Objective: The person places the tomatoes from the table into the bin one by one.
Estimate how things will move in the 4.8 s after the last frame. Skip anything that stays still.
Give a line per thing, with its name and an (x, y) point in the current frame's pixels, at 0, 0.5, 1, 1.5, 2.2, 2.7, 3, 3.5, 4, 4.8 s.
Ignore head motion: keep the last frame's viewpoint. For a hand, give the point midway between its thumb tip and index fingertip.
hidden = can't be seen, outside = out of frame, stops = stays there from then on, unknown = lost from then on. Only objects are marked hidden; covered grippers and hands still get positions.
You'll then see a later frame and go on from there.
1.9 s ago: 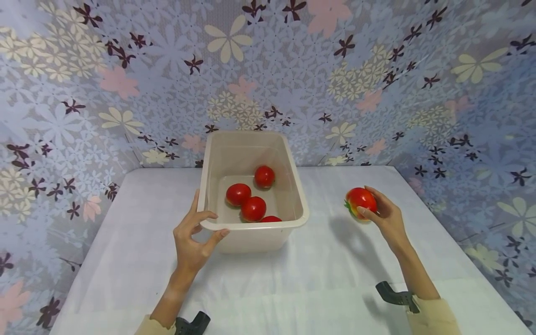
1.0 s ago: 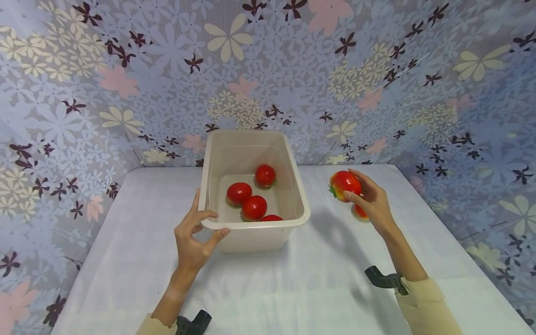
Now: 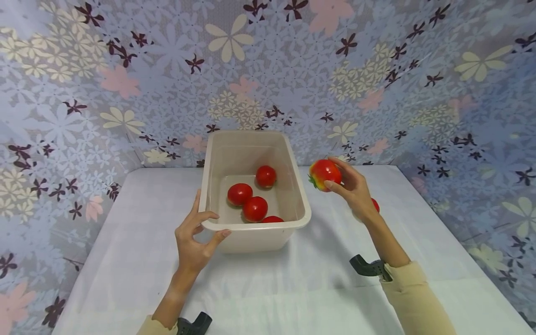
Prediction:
red tomato with green leafy stem: (325, 175) (313, 172) (301, 170) (289, 171) (283, 175) (270, 202) stops
right hand: (333, 170) (321, 167) (310, 165) (298, 166) (292, 168) (294, 169) (298, 171) (319, 173) (339, 176) (354, 181)

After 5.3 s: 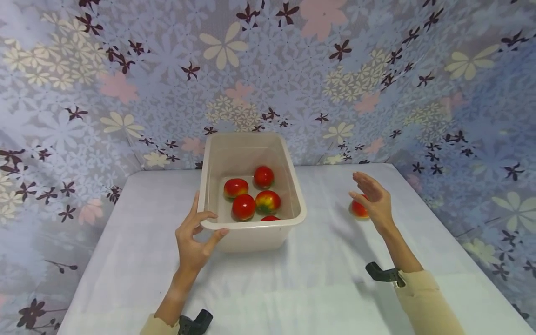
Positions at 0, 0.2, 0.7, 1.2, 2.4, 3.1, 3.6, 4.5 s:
red tomato: (360, 208) (360, 208) (360, 208) (360, 208) (362, 205) (362, 202) (352, 195) (331, 179)
right hand: (360, 184) (366, 184) (377, 191) (378, 195) (372, 203) (372, 201) (361, 194) (342, 178)

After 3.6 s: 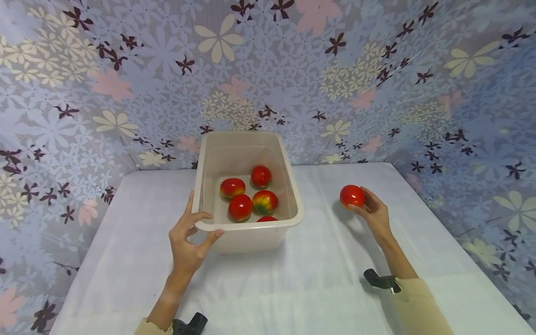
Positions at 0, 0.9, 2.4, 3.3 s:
red tomato: (353, 197) (332, 181) (290, 162) (273, 166)
right hand: (361, 195) (342, 179) (302, 159) (284, 163)

